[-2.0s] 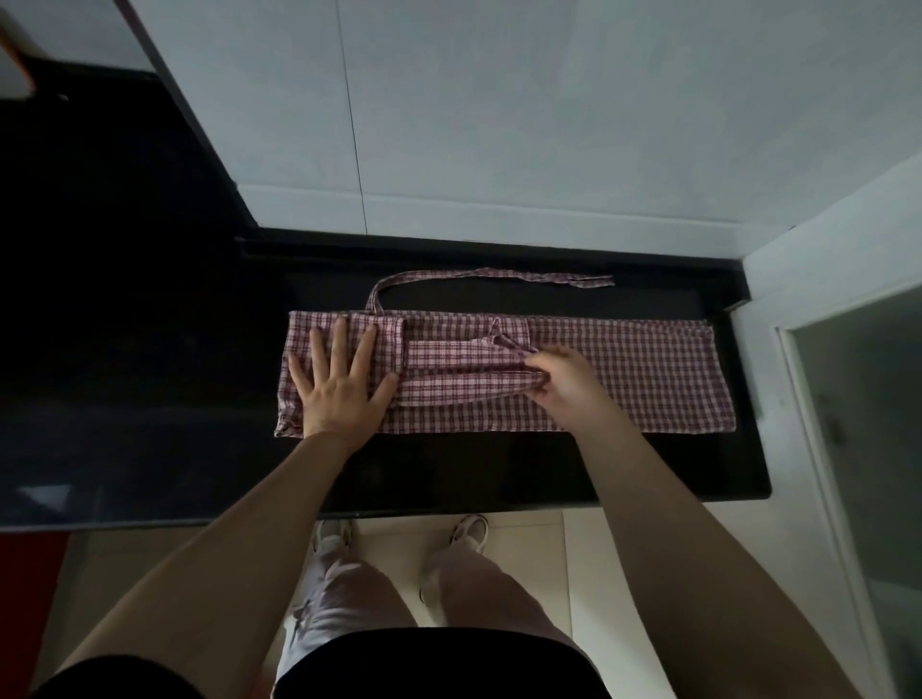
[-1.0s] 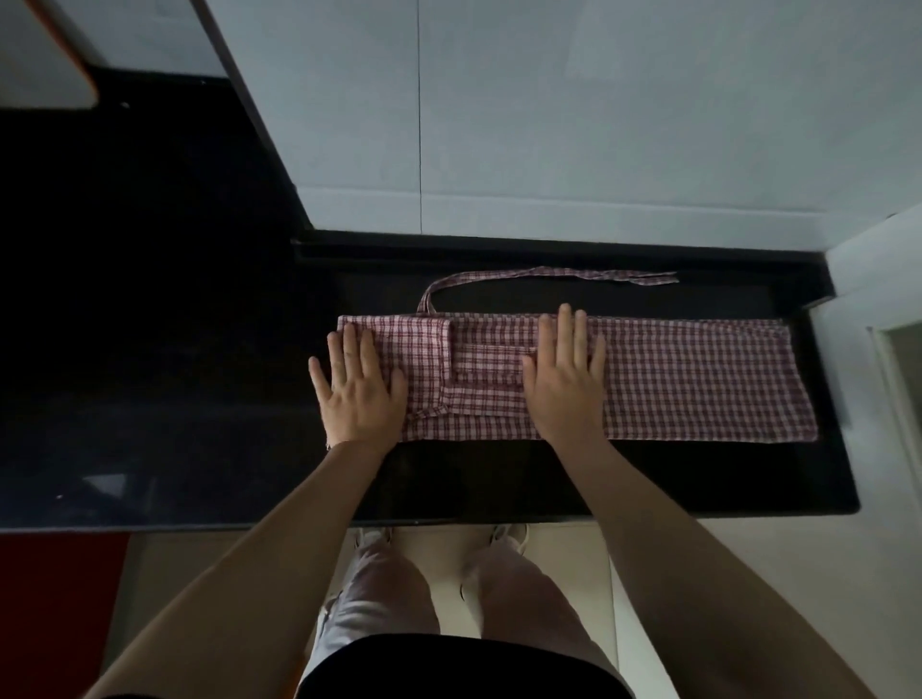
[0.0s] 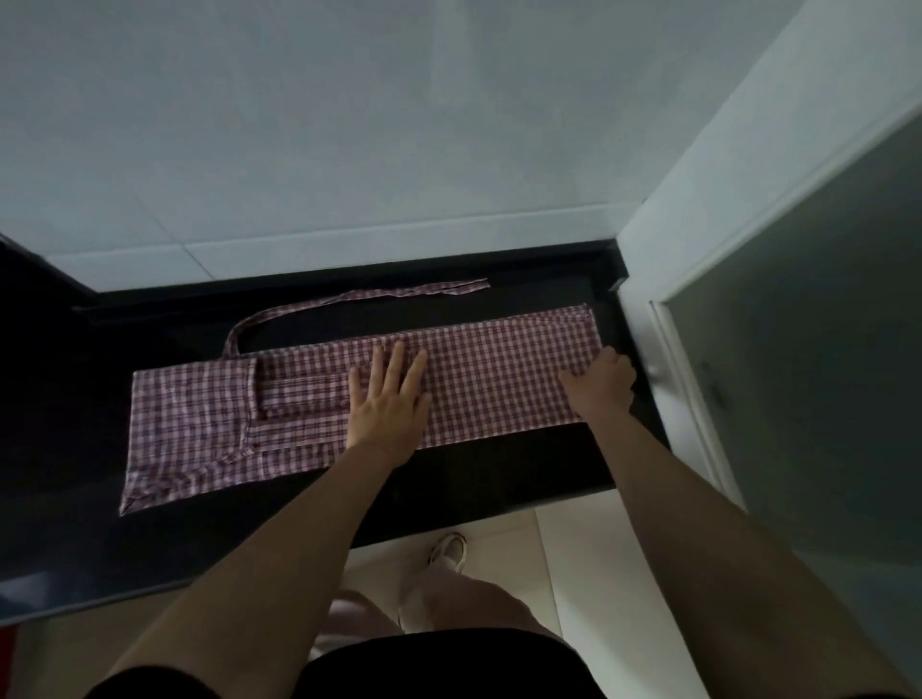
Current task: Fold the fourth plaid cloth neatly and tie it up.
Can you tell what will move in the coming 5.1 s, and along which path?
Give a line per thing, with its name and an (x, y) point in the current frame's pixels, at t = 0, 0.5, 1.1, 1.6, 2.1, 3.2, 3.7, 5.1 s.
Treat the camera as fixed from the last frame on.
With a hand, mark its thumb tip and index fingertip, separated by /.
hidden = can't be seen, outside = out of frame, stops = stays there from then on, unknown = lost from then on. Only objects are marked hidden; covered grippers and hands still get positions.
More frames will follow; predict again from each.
pink plaid cloth apron: (375, 399) (404, 389) (378, 375) (315, 390) (304, 387) (329, 392) (321, 404) (339, 409)
left hand: (427, 391)/(417, 349) (456, 383)/(440, 338) (272, 382)/(257, 383) (193, 370)/(228, 387) (202, 374)/(213, 365) (300, 409)/(279, 364) (292, 398)/(276, 355) (306, 410)/(284, 362)
right hand: (563, 373)/(604, 356) (615, 330)/(612, 334) (381, 344)/(386, 339) (190, 396)/(203, 398) (349, 348)/(347, 343) (458, 425)/(462, 419) (394, 308)/(383, 341) (394, 386)/(417, 345)

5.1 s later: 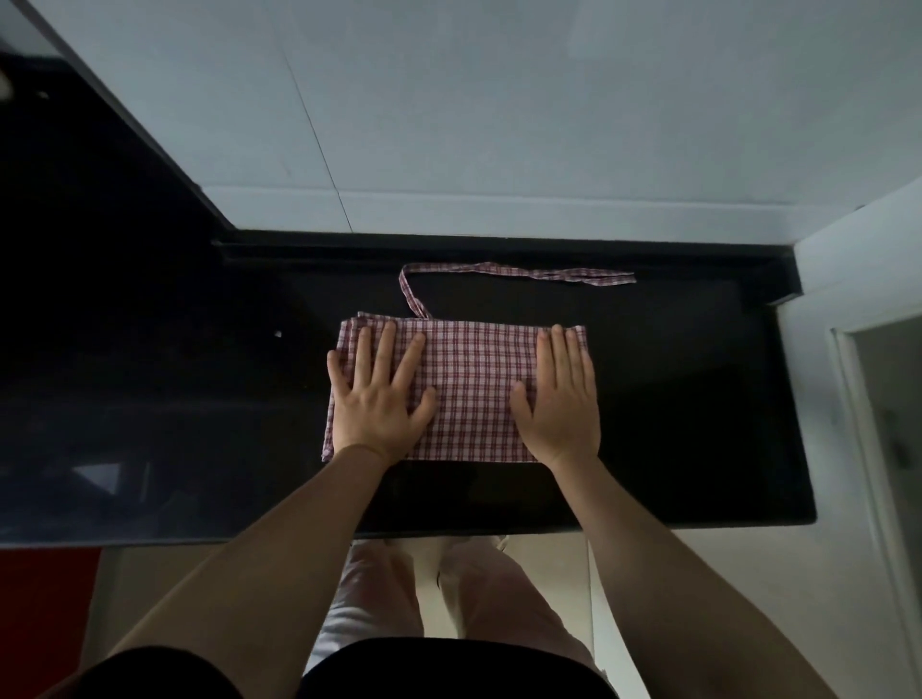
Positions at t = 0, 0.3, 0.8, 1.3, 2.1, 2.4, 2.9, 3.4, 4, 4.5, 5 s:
pink plaid cloth apron: (461, 391) (460, 392) (469, 387) (475, 403) (491, 401) (474, 401) (470, 402) (471, 405) (461, 410) (454, 410) (454, 404)
left hand: (430, 387)/(412, 333) (429, 388)/(412, 334) (399, 371)/(365, 323) (444, 391)/(430, 346) (434, 394)/(413, 361) (411, 401)/(407, 373) (446, 441)/(434, 361) (415, 428)/(416, 372) (464, 397)/(462, 357) (452, 407)/(444, 356) (451, 402)/(440, 349)
right hand: (521, 377)/(549, 336) (523, 379)/(549, 337) (547, 372)/(594, 342) (556, 393)/(569, 377) (522, 372)/(551, 340) (431, 420)/(460, 364) (463, 389)/(494, 352) (427, 415)/(452, 368) (474, 382)/(460, 371) (470, 396)/(481, 349) (478, 389)/(486, 398)

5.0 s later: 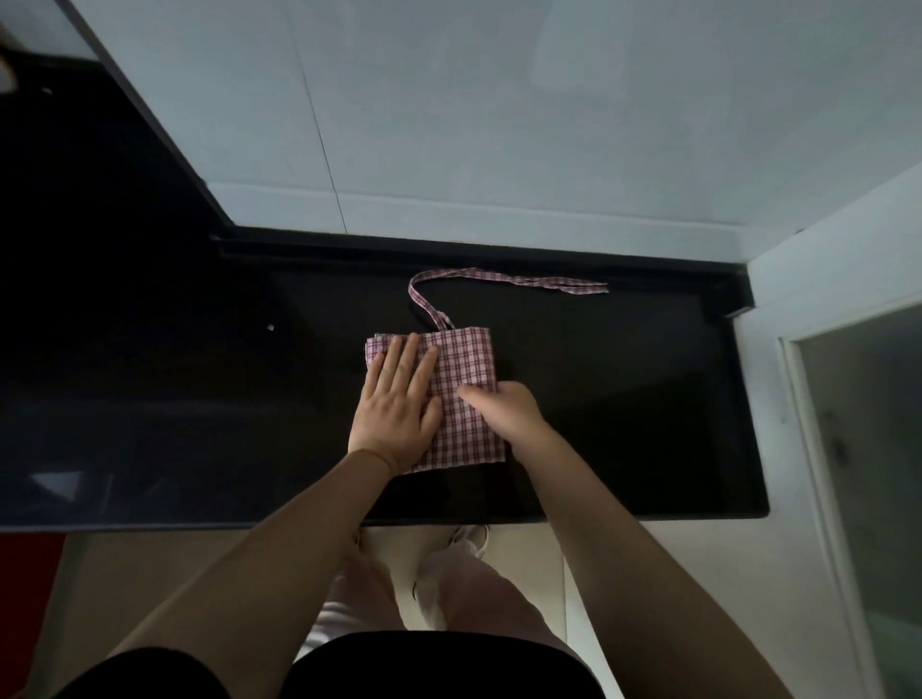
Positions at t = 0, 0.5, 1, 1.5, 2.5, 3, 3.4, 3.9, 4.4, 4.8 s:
pink plaid cloth apron: (438, 398) (471, 346) (461, 393) (462, 382) (468, 381) (466, 395) (475, 276) outside (388, 187) outside
left hand: (436, 395)/(427, 346) (468, 348)/(462, 328) (440, 401)/(441, 412) (435, 433)/(454, 396) (464, 380)/(470, 330) (478, 402)/(465, 378) (484, 272)/(474, 257) outside (342, 148)/(392, 78) outside
right hand: (461, 383)/(469, 394) (519, 277)/(503, 294) (489, 445)/(482, 387) (499, 415)/(492, 409) (497, 374)/(525, 356) (533, 407)/(544, 396) (586, 320)/(593, 301) (512, 74)/(491, 132) outside (495, 140)/(492, 160)

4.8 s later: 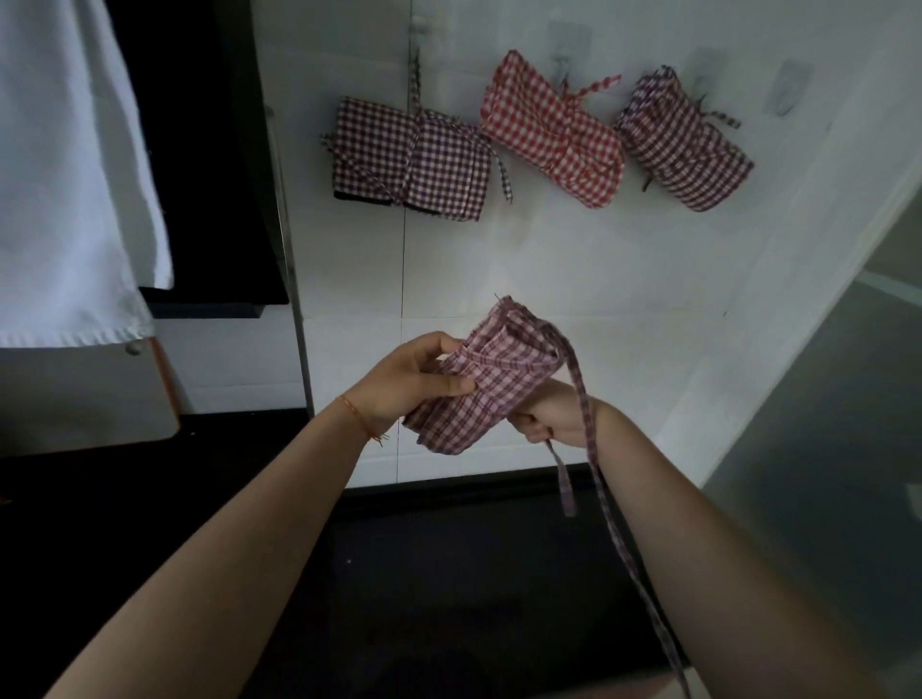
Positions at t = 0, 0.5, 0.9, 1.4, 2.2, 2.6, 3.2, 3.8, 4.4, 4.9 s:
pink plaid cloth apron: (486, 376) (442, 384) (434, 375) (455, 473) (445, 436) (501, 434) (573, 428) (562, 463) (562, 475) (561, 546)
left hand: (470, 386)/(466, 369) (437, 379)/(413, 356) (426, 374)/(445, 374) (451, 465)/(463, 440) (437, 427)/(439, 428) (501, 427)/(514, 435) (561, 422)/(574, 428) (551, 459)/(552, 459) (551, 470)/(545, 465) (567, 546)/(564, 528)
right hand: (508, 411)/(514, 416) (519, 363)/(508, 381) (511, 366)/(490, 374) (491, 441)/(492, 453) (488, 438)/(486, 440) (526, 439)/(515, 468) (594, 414)/(618, 442) (589, 440)/(598, 466) (585, 463)/(584, 480) (565, 529)/(565, 545)

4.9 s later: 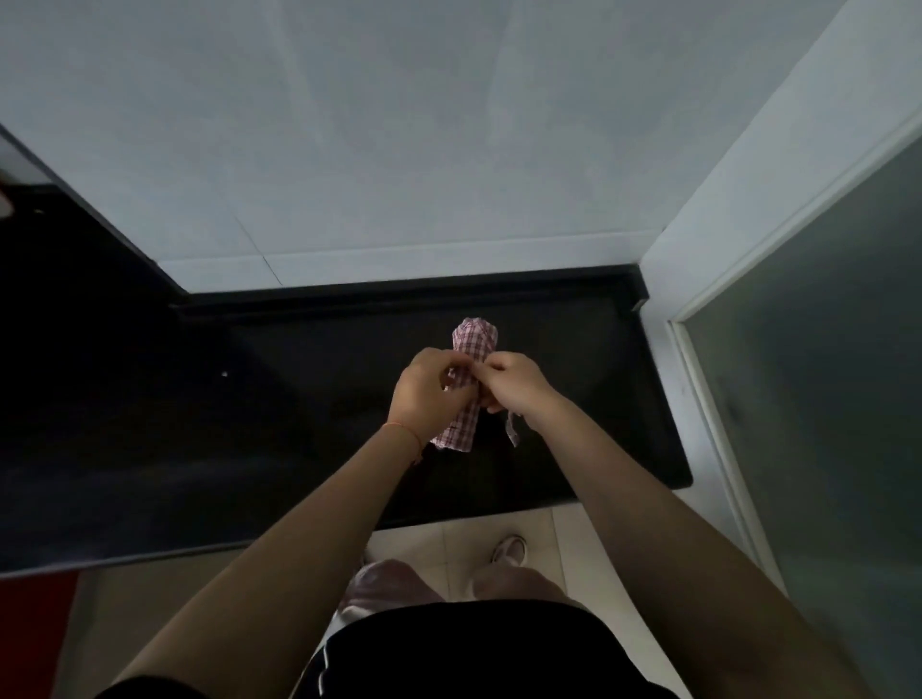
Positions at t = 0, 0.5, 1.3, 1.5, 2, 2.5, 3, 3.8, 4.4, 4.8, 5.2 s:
pink plaid cloth apron: (464, 383) (473, 406) (475, 405) (476, 405) (478, 404) (477, 395) (481, 396) (479, 382) (485, 379) stops
left hand: (470, 384)/(472, 362) (473, 383)/(475, 382) (478, 369)/(488, 367) (479, 383)/(489, 389) (479, 363)/(487, 377) (488, 360)/(496, 360) (479, 367)/(486, 361) (449, 373)/(455, 375) (480, 375)/(479, 371) (472, 365)/(470, 370) (439, 361)/(425, 355)
right hand: (474, 363)/(470, 381) (499, 377)/(487, 390) (492, 362)/(485, 360) (477, 360)/(472, 359) (505, 378)/(503, 388) (485, 363)/(492, 363) (482, 362)/(485, 363) (502, 370)/(497, 368) (496, 370)/(502, 366) (503, 373)/(498, 383) (515, 372)/(517, 379)

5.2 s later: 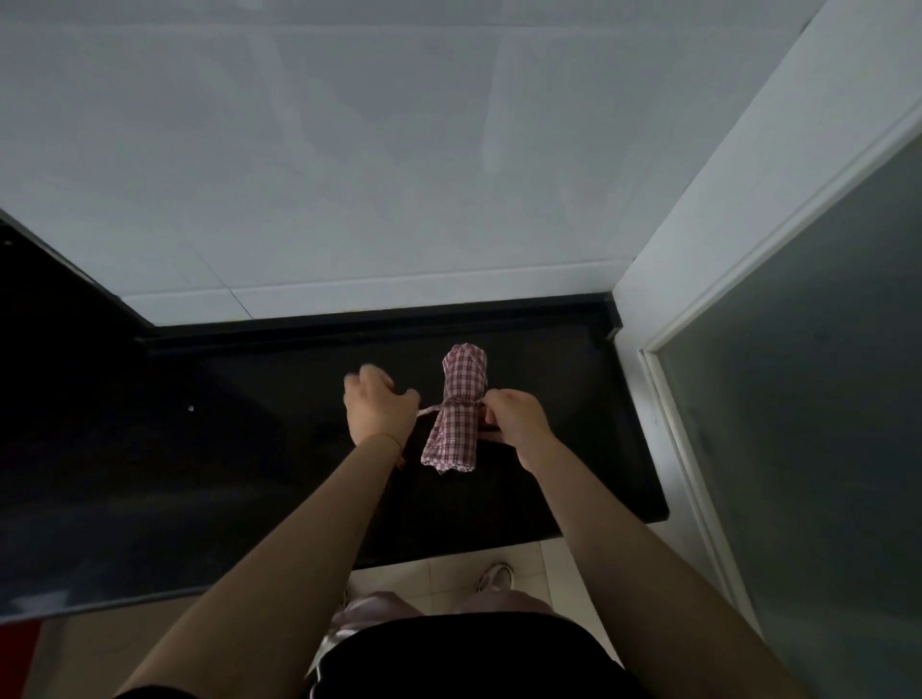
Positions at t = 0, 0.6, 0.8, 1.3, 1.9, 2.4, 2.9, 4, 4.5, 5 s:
pink plaid cloth apron: (458, 408) (449, 401) (448, 398) (435, 412) (435, 410) (437, 409) (436, 412) (452, 417) (453, 414) (458, 409)
left hand: (408, 395)/(394, 388) (442, 379)/(446, 397) (453, 383)/(453, 398) (451, 382)/(454, 382) (441, 387)/(450, 397) (442, 384)/(445, 395) (447, 383)/(431, 378) (453, 401)/(448, 398) (455, 395)/(448, 400) (430, 400)/(424, 418)
right hand: (485, 405)/(486, 413) (475, 394)/(468, 409) (472, 392)/(466, 410) (457, 388)/(454, 405) (457, 372)/(439, 372) (453, 390)/(452, 386) (443, 392)/(446, 386) (460, 397)/(454, 400) (464, 399)/(450, 400) (482, 394)/(482, 392)

